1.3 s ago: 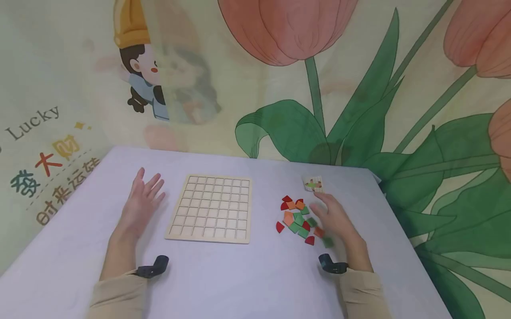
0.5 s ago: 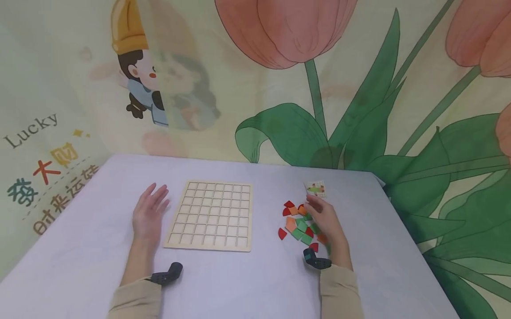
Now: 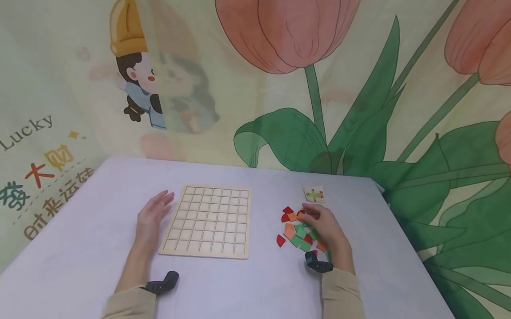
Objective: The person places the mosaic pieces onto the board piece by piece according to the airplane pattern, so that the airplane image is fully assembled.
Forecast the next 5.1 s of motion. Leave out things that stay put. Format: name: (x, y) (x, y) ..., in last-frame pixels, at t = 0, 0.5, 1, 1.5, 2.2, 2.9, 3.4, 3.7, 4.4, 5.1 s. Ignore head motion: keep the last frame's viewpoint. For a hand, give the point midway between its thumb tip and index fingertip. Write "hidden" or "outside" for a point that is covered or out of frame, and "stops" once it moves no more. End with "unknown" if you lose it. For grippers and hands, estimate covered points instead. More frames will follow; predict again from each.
left hand: (162, 195) (163, 195) (163, 196) (179, 203) (193, 215) (199, 216) stops

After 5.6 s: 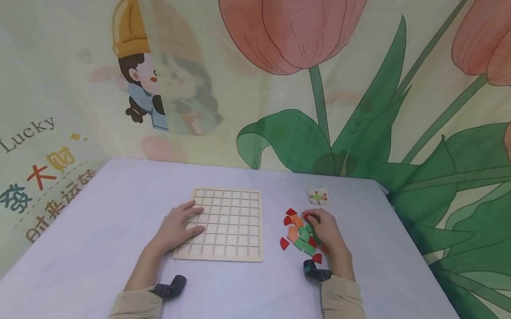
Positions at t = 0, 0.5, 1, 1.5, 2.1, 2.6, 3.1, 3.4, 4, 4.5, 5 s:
red quarter-circle tile: (309, 217) (308, 216) (310, 211) (295, 207) (272, 205) (261, 208) (254, 211) stops
right hand: (304, 215) (304, 215) (307, 212) (291, 209) (269, 204) (258, 208) (253, 209) stops

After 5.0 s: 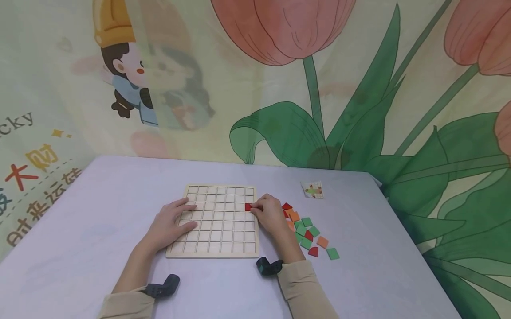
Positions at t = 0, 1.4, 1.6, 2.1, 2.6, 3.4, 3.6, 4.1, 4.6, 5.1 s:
right hand: (249, 209) (285, 202) (291, 201) (293, 199) (296, 198) (295, 200) (293, 202) (295, 203) (293, 205) (294, 209)

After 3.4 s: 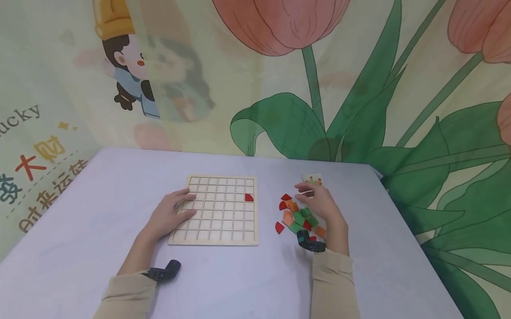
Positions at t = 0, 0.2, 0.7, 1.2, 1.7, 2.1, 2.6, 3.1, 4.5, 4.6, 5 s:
orange square tile: (293, 206) (293, 206) (293, 206) (293, 206) (293, 206) (293, 207) (293, 204) (292, 203) (254, 204) stops
right hand: (295, 192) (293, 194) (294, 195) (292, 197) (293, 201) (290, 205) (291, 205) (294, 202) (254, 203) stops

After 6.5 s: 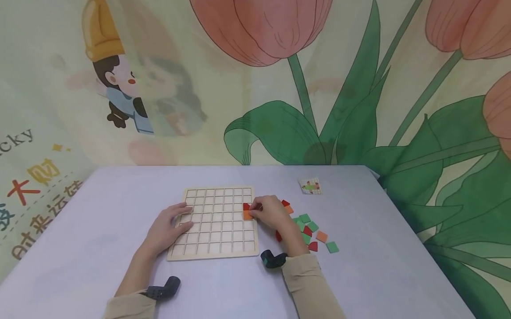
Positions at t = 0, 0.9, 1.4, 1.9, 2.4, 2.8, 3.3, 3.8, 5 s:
right hand: (247, 214) (247, 217) (247, 218) (248, 217) (249, 220) (250, 218) (269, 208) (281, 204) (278, 203)

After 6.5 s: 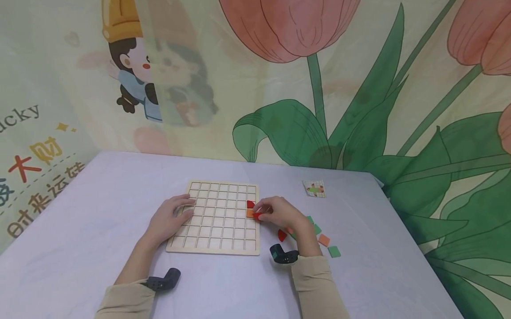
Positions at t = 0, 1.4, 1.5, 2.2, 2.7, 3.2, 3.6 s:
red quarter-circle tile: (257, 215) (264, 211) (265, 211) (263, 217) (256, 222) (252, 223) (249, 222)

